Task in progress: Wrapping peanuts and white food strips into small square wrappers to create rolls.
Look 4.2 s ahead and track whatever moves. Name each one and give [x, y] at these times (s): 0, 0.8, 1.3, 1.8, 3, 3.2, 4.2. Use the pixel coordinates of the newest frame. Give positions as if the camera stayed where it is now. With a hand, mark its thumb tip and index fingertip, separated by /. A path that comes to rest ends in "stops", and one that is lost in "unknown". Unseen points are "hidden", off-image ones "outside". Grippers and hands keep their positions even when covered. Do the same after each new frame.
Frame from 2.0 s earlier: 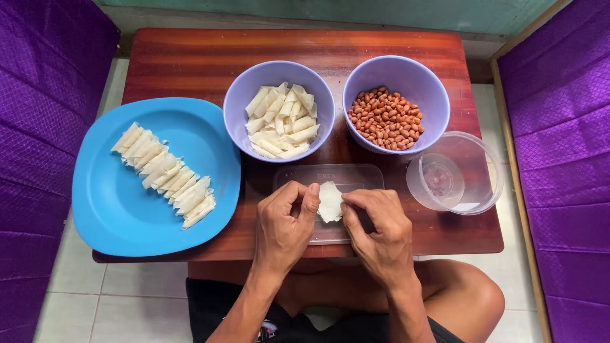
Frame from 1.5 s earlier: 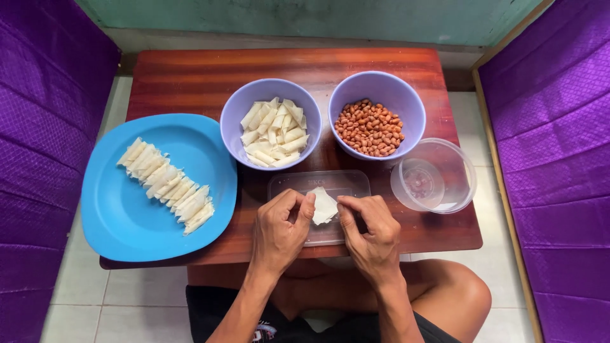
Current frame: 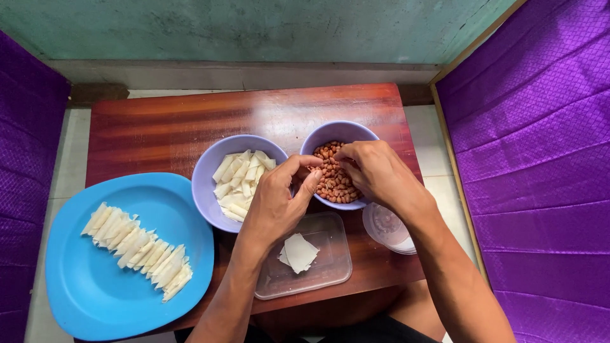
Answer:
small white square wrapper: [298, 252] [298, 252] [298, 252] [298, 252] [293, 263] [294, 264] [289, 262]
left hand: [319, 173]/[323, 162] [311, 167]/[318, 160] [309, 169]/[317, 161] [305, 173]/[313, 164] [295, 285]/[292, 283] [294, 285]/[292, 283] [290, 281]/[290, 280]
right hand: [347, 161]/[340, 164] [335, 175]/[334, 172] [324, 158]/[323, 157] [319, 166]/[328, 165] [303, 279]/[297, 279] [303, 286]/[298, 277] [296, 277]/[294, 274]

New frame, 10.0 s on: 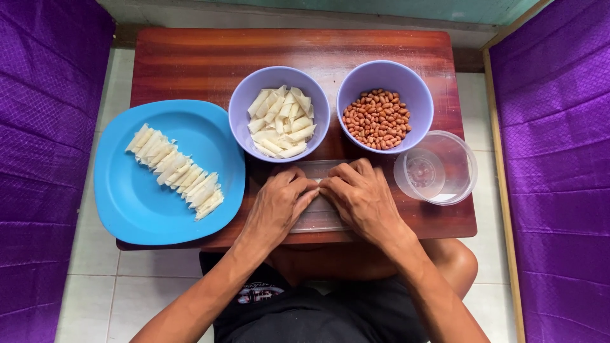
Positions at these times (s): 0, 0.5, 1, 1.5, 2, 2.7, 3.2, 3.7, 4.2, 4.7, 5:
small white square wrapper: [318, 183] [319, 183] [333, 193] [327, 204] [325, 191] [321, 200] [335, 203] [352, 196] [360, 188] [343, 192] [343, 196]
left hand: [317, 193]/[319, 190] [316, 192]/[316, 191] [313, 193]/[326, 180] [325, 207]/[331, 200] [327, 200]/[322, 199] [329, 214]/[313, 202] [337, 208]/[339, 203] [342, 197]/[340, 183] [353, 200]/[353, 198] [358, 207]/[359, 179] [334, 184]/[350, 181]
right hand: [324, 187]/[325, 188] [324, 189]/[323, 188] [338, 193]/[332, 204] [329, 202]/[321, 215] [330, 202]/[326, 196] [333, 216]/[318, 206] [330, 212]/[323, 221] [353, 201]/[341, 203] [358, 196]/[347, 191] [345, 209]/[336, 201] [346, 210]/[336, 201]

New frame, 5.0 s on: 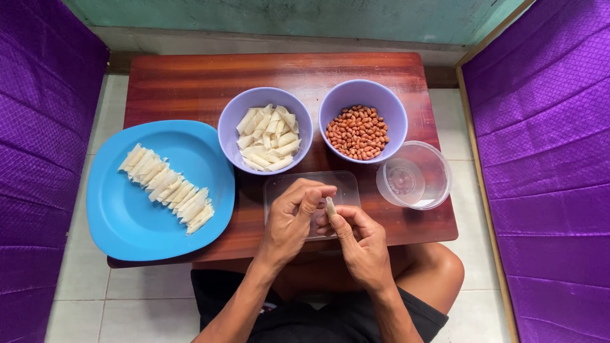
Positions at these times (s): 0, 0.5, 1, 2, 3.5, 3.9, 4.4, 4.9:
small white square wrapper: [330, 207] [329, 204] [330, 206] [343, 201] [152, 224] [206, 226] [191, 229] [138, 199]
left hand: [319, 195]/[335, 193] [337, 216]/[339, 205] [327, 201]/[331, 195] [336, 221]/[336, 202] [146, 231]/[148, 224] [196, 230]/[198, 225] [194, 235]/[195, 229] [140, 204]/[139, 201]
right hand: [333, 220]/[324, 212] [332, 220]/[328, 213] [330, 216]/[333, 206] [343, 213]/[330, 201] [165, 221]/[156, 223] [222, 223]/[216, 221] [197, 233]/[189, 233] [144, 194]/[139, 200]

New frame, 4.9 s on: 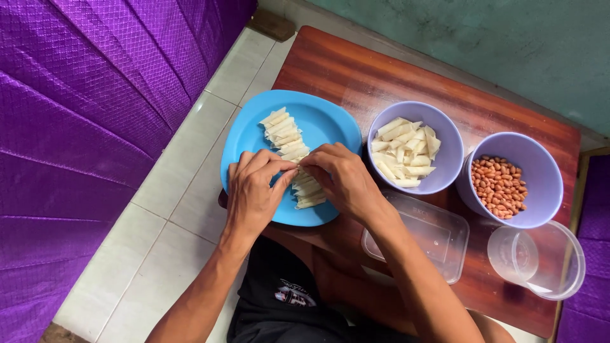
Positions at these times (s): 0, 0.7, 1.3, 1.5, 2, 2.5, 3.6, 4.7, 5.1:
small white square wrapper: hidden hidden hidden hidden hidden hidden [437, 188] [442, 220] [444, 225]
left hand: [295, 170]/[294, 167] [294, 167]/[293, 167] [291, 168]/[290, 167] [290, 169]/[289, 168] [299, 172]/[296, 168] [371, 174]/[368, 172] [448, 184]/[444, 181] [463, 255]/[461, 201] [450, 246]/[462, 211]
right hand: [309, 165]/[303, 168] [306, 160]/[307, 164] [308, 159]/[311, 164] [308, 158]/[311, 163] [316, 168]/[315, 170] [411, 167]/[408, 166] [443, 188]/[435, 179] [451, 222]/[446, 214] [449, 231]/[448, 229]

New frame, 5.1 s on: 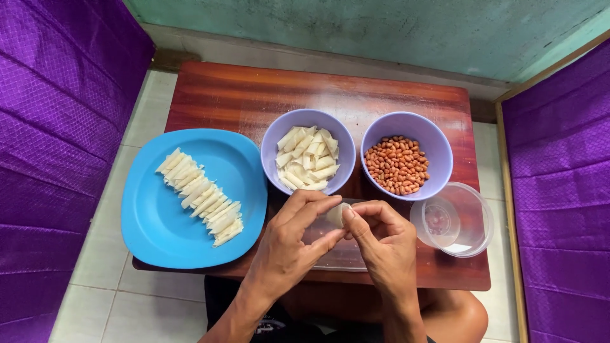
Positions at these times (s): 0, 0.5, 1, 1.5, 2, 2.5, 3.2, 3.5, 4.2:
small white square wrapper: [336, 215] [342, 229] [343, 234] [346, 231] [352, 230] [354, 230] [349, 230] [353, 227] [355, 230]
left hand: [341, 236]/[341, 198] [339, 224]/[342, 227] [343, 221]/[337, 235] [343, 215]/[329, 240] [351, 214]/[339, 238] [357, 215]/[341, 236] [352, 207]/[339, 232] [352, 206]/[340, 232] [350, 203]/[342, 239]
right hand: [347, 218]/[347, 215] [353, 229]/[354, 224] [350, 226]/[349, 222] [353, 220]/[346, 222] [360, 219]/[353, 225] [363, 218]/[355, 226] [354, 216]/[353, 237] [362, 216]/[360, 241] [367, 214]/[354, 244]

